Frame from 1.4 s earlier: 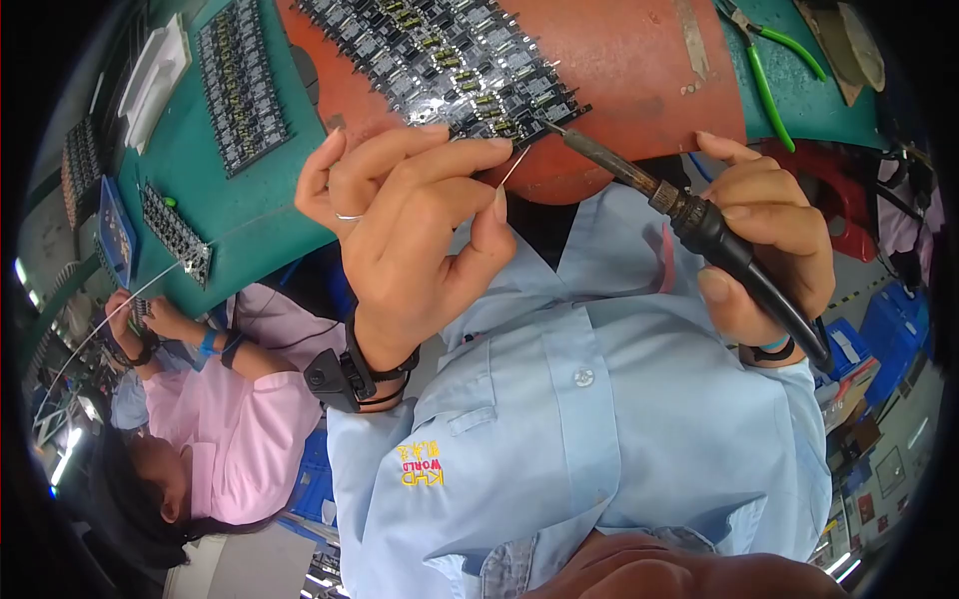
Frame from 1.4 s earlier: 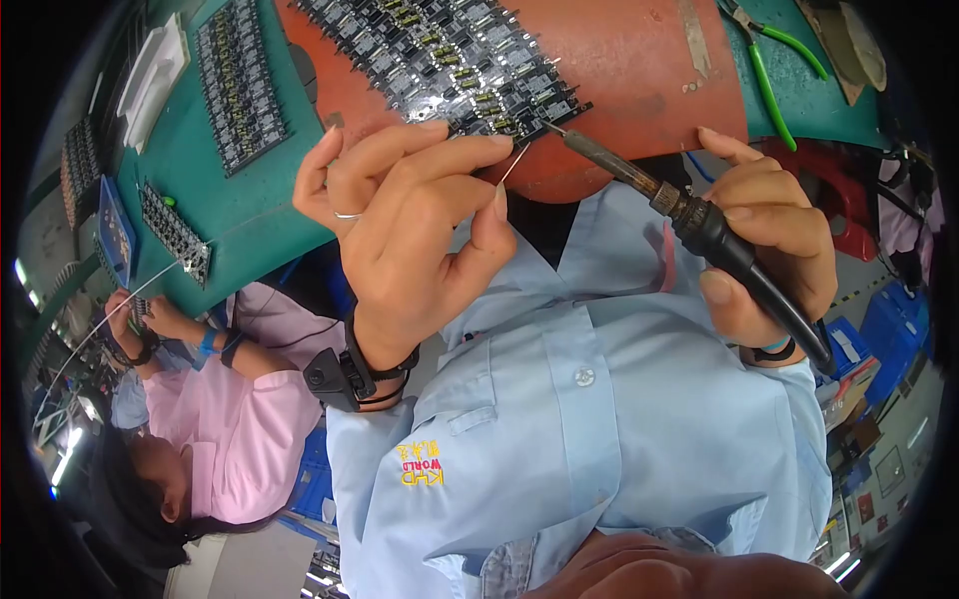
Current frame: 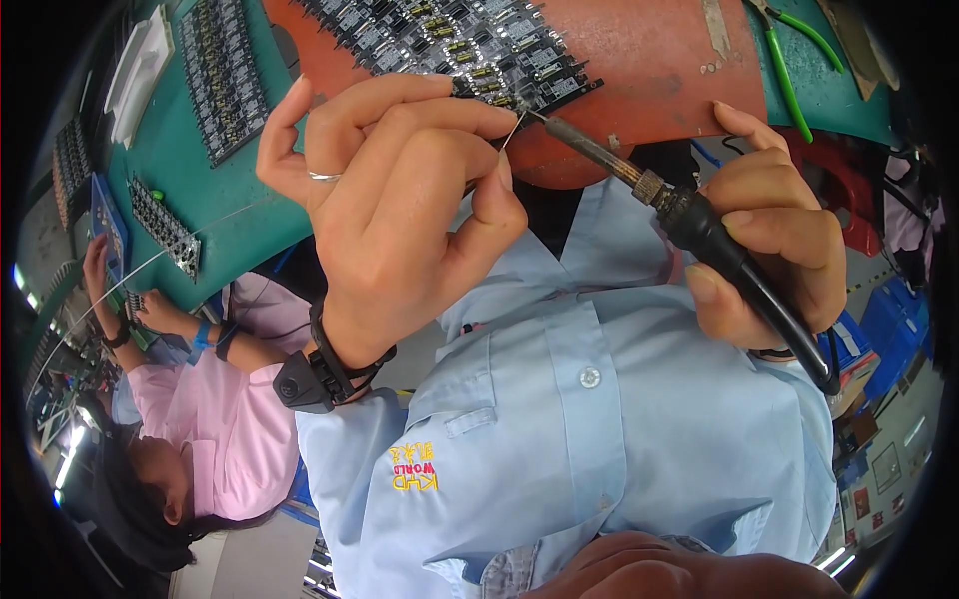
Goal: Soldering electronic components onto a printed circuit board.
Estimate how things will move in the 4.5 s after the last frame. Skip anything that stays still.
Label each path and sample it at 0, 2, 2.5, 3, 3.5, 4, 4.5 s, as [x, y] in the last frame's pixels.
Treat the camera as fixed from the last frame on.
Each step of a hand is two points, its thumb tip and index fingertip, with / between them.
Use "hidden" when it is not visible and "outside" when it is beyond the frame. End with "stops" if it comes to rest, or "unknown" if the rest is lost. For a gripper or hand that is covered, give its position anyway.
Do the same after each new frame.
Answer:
soldering iron with black handle: [689, 222] [694, 199] [696, 195] [710, 189] [706, 180] [714, 170] [713, 170]
right hand: [687, 280]/[738, 219] [692, 265]/[737, 199] [698, 271]/[741, 193] [719, 259]/[749, 178] [727, 240]/[738, 157] [725, 247]/[751, 160] [728, 241]/[749, 156]

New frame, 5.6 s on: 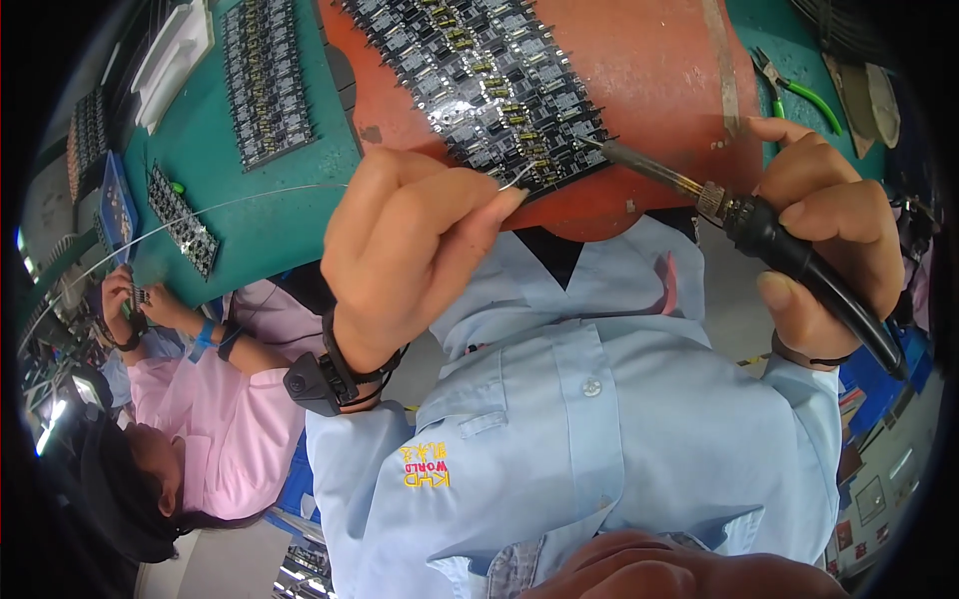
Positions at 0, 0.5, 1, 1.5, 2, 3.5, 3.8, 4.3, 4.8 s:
soldering iron with black handle: [754, 228] [723, 185] [700, 165] [701, 174] [694, 172] [691, 158] [678, 152] [730, 145] [675, 114]
thin silver solder wire: [255, 196] [266, 226] [322, 191] [328, 197] [324, 202] [312, 201] [297, 185] [259, 189] [258, 146]
left hand: [504, 217]/[481, 200] [502, 179]/[506, 177] [514, 157]/[522, 153] [512, 166]/[519, 163] [507, 168]/[513, 161] [498, 168]/[500, 167] [492, 179]/[493, 178] [450, 156]/[435, 148] [462, 143]/[465, 119]
right hand: [755, 304]/[791, 224] [737, 263]/[758, 174] [721, 225]/[725, 150] [726, 225]/[729, 159] [719, 225]/[719, 156] [732, 200]/[725, 129] [716, 203]/[713, 123] [741, 204]/[745, 112] [710, 170]/[706, 89]

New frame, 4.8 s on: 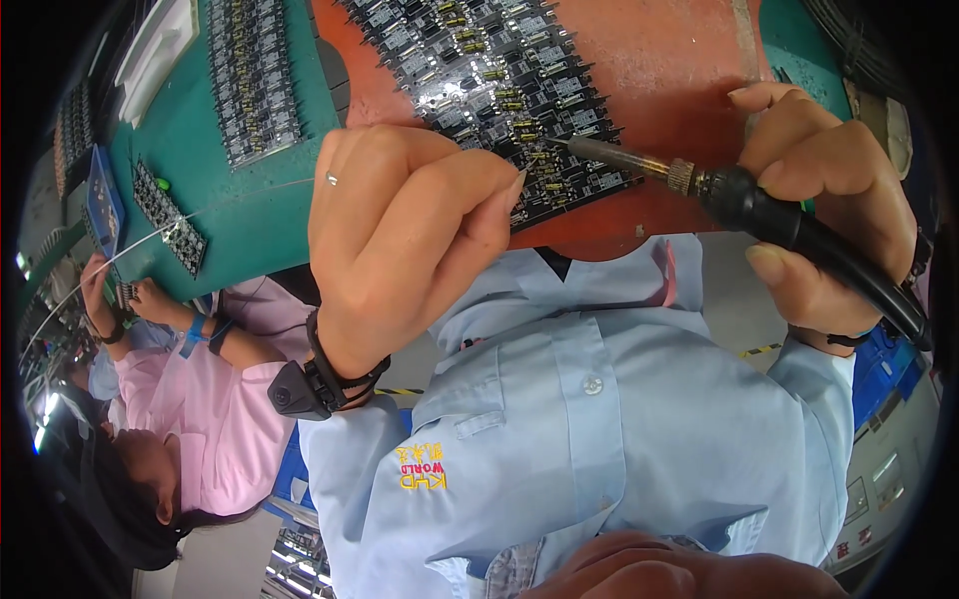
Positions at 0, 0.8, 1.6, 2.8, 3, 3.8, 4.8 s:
soldering iron with black handle: [734, 198] [729, 190] [731, 180] [737, 168] [747, 161] [732, 93] [721, 96]
thin silver solder wire: [240, 198] [259, 196] [268, 173] [242, 175] [193, 200] [194, 172] [217, 144]
left hand: [485, 190]/[497, 172] [494, 181]/[505, 184] [502, 161]/[509, 162] [484, 151]/[482, 145] [425, 166]/[400, 159] [452, 115]/[455, 106] [455, 109]/[458, 100]
right hand: [756, 265]/[774, 180] [740, 256]/[765, 177] [730, 244]/[756, 156] [774, 249]/[778, 169] [778, 245]/[794, 147] [772, 170]/[778, 69] [759, 155]/[759, 68]

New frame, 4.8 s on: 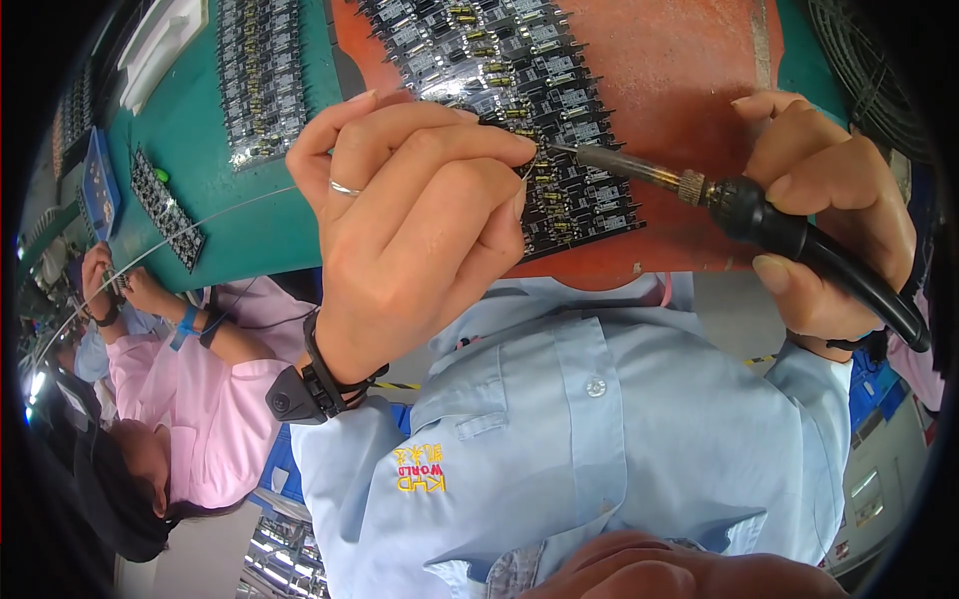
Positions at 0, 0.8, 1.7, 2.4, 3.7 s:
soldering iron with black handle: [740, 208] [726, 201] [795, 243] [675, 450] hidden
thin silver solder wire: [247, 201] [256, 201] [195, 237] [150, 418] [206, 275]
left hand: [492, 181]/[500, 181] [495, 163]/[506, 168] [464, 184]/[458, 199] [366, 338]/[341, 355] [389, 236]/[365, 248]
right hand: [760, 265]/[782, 191] [749, 259]/[766, 190] [801, 302]/[828, 234] [658, 509]/[738, 419] unknown

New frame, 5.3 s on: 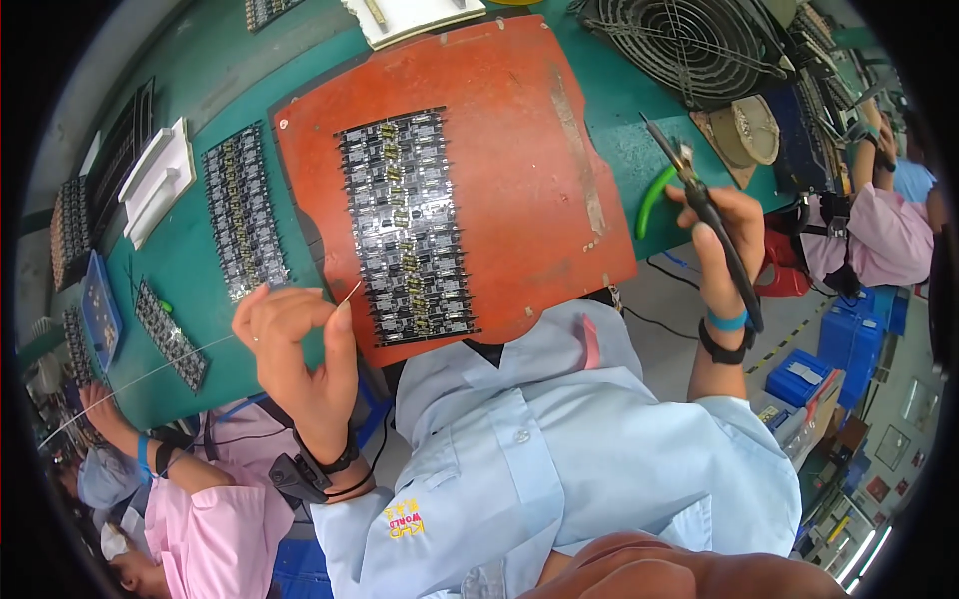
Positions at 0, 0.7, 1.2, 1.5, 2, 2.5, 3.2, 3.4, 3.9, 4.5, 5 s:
soldering iron with black handle: [703, 205] [577, 234] [468, 297] [453, 282] [443, 265] [446, 267] [445, 268] [444, 266] [449, 261] [454, 269] [459, 249]
thin silver solder wire: [210, 344] [198, 342] [233, 325] [238, 315] [247, 291] [250, 285] [250, 285] [251, 285] [257, 278] [252, 289] [245, 288]
left hand: [341, 303]/[327, 311] [334, 310]/[326, 313] [356, 303]/[350, 305] [353, 291]/[350, 293] [354, 276]/[352, 276] [355, 273]/[355, 275] [355, 275]/[353, 276] [357, 272]/[354, 272] [363, 263]/[360, 264] [344, 274]/[334, 277] [352, 267]/[346, 257]
right hand: [699, 230]/[708, 188] [616, 289]/[587, 214] [482, 330]/[479, 281] [468, 314]/[467, 266] [457, 292]/[454, 246] [461, 297]/[456, 250] [458, 300]/[452, 255] [458, 299]/[452, 255] [465, 292]/[456, 248] [472, 301]/[460, 256] [477, 282]/[469, 233]

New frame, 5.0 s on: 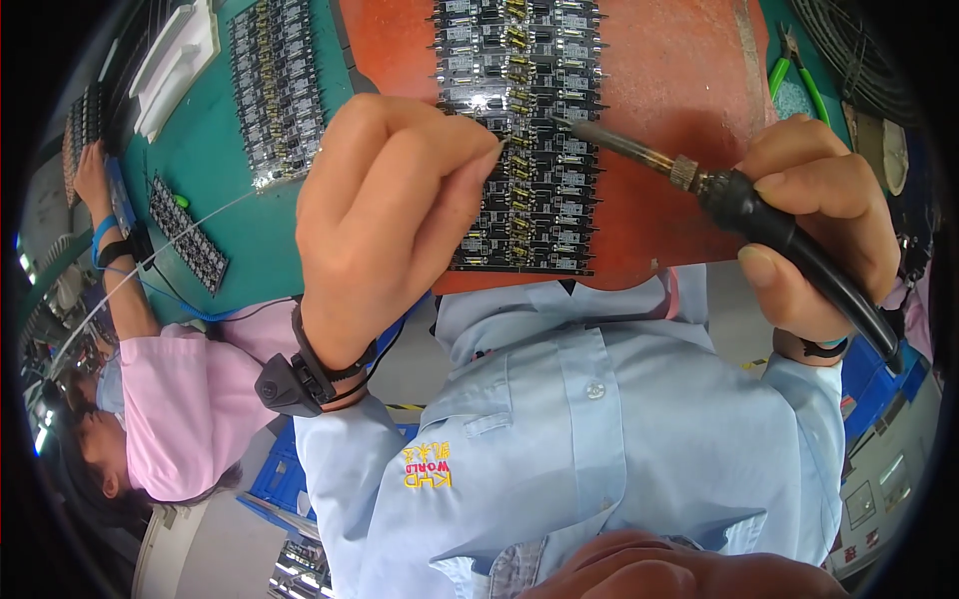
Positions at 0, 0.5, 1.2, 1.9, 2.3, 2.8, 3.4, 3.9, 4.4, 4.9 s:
soldering iron with black handle: [730, 201] [699, 152] [702, 150] [696, 148] [700, 154] [695, 108] [709, 81] [717, 107] [692, 83] [693, 92]
thin silver solder wire: [240, 198] [256, 144] [276, 131] [265, 129] [264, 143] [249, 111] [230, 98] [216, 110] [246, 69] [240, 67]
left hand: [474, 160]/[476, 141] [467, 118]/[478, 104] [482, 122]/[494, 120] [476, 116]/[483, 117] [481, 130]/[486, 127] [464, 95]/[470, 86] [451, 71]/[459, 65] [458, 75]/[464, 59] [463, 61]/[474, 39] [466, 56]/[473, 37]
right hand: [744, 273]/[766, 186] [723, 219]/[730, 135] [727, 209]/[736, 132] [721, 207]/[726, 128] [731, 211]/[737, 140] [726, 172]/[728, 86] [725, 145]/[728, 55] [747, 187]/[756, 89] [721, 148]/[727, 66] [721, 152]/[726, 71]

